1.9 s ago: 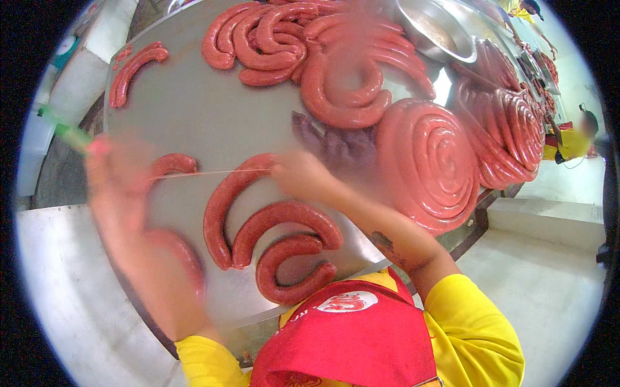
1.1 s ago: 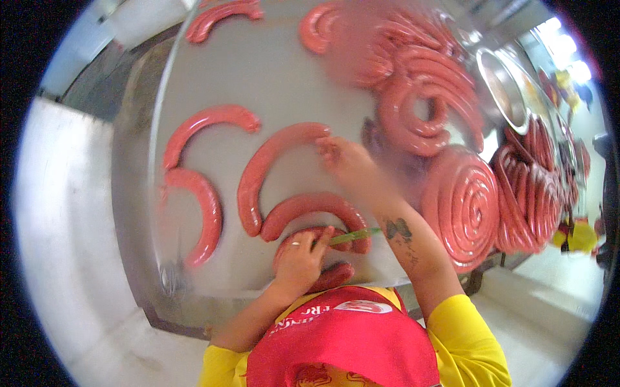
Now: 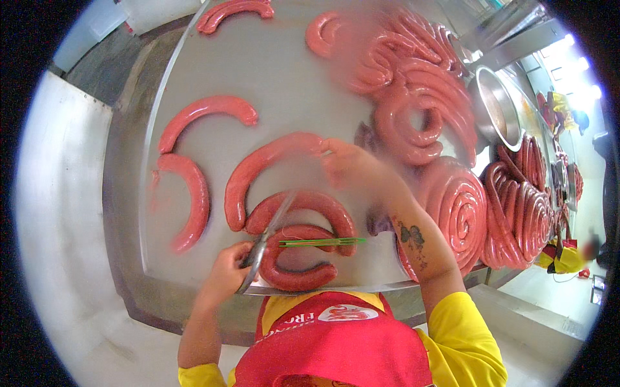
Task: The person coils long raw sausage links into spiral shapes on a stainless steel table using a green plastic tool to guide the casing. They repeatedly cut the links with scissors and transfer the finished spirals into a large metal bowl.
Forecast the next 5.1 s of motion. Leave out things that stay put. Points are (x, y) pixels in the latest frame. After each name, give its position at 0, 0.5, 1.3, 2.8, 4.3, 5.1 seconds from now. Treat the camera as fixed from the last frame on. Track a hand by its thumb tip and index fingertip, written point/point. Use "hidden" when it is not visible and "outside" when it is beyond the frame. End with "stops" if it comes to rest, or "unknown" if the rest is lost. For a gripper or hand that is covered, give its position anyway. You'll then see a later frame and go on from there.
metal scissors: (263, 242) (280, 221) (178, 261) (255, 287) (266, 210) (154, 263)
single C-shaped sausage: (276, 263) (276, 263) (276, 263) (285, 235) (295, 245) (281, 253)
left hand: (252, 272)/(256, 251) (282, 241)/(291, 220) (182, 287)/(175, 276) (242, 308)/(240, 294) (247, 221)/(258, 206) (170, 280)/(163, 271)
right hand: (324, 164)/(315, 156) (316, 174)/(306, 165) unknown

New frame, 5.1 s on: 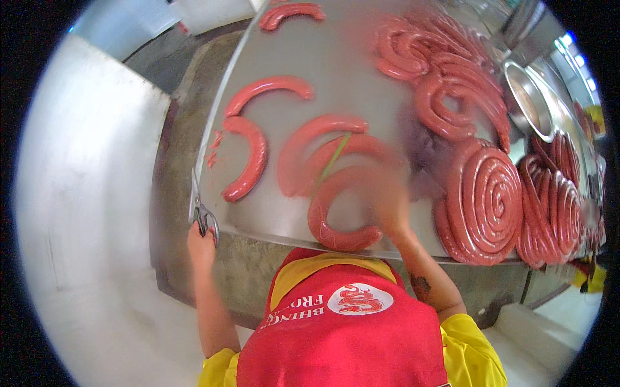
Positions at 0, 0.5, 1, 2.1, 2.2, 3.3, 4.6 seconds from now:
green plastic twine needle: (334, 158) (328, 172) (419, 183) (412, 229) stops
metal scissors: (201, 210) (218, 210) (222, 204) (228, 224) stops
linked pair of thick sausages: (325, 145) (325, 145) (325, 145) (312, 159) (310, 160) (199, 58) outside
single C-shaped sausage: (325, 208) (343, 217) stops
left hand: (212, 227)/(208, 220) (226, 225)/(219, 227) (238, 214)/(231, 206) (293, 193)/(290, 182) (287, 192)/(285, 181) (167, 68)/(165, 68) outside
right hand: (369, 192)/(368, 186) (334, 155)/(327, 143) (424, 204)/(430, 194) (332, 173)/(308, 164) (331, 167)/(307, 159) (232, 43)/(229, 42) outside

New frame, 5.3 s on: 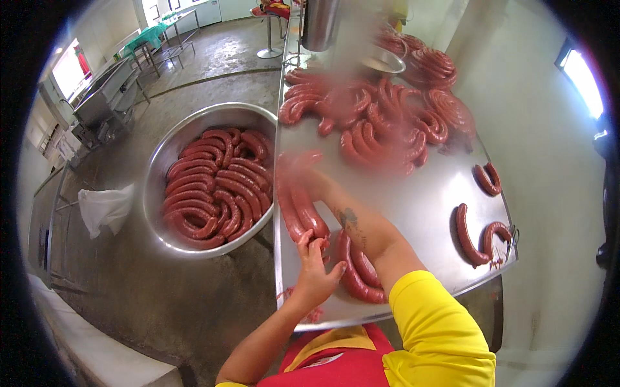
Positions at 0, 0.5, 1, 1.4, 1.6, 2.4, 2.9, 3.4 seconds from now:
linked pair of thick sausages: (298, 201) (319, 165) (305, 161) (320, 155) stops
linked pair of curved sausages: (481, 240) (481, 240) (481, 240) (473, 246) (470, 252) (469, 228) (413, 198) (203, 179)
left hand: (342, 264)/(326, 241) (376, 203)/(361, 184) (304, 168)/(284, 164) (404, 200)/(407, 190) (458, 254)/(462, 247) (484, 238)/(473, 238) (387, 223)/(379, 219) (167, 190)/(165, 194)
right hand: (283, 173)/(276, 180) (310, 148)/(314, 135) (463, 216)/(460, 216) (483, 261)/(484, 258) (486, 261)/(486, 262) (483, 239)/(468, 231) (448, 188)/(430, 176) (245, 158)/(237, 153)

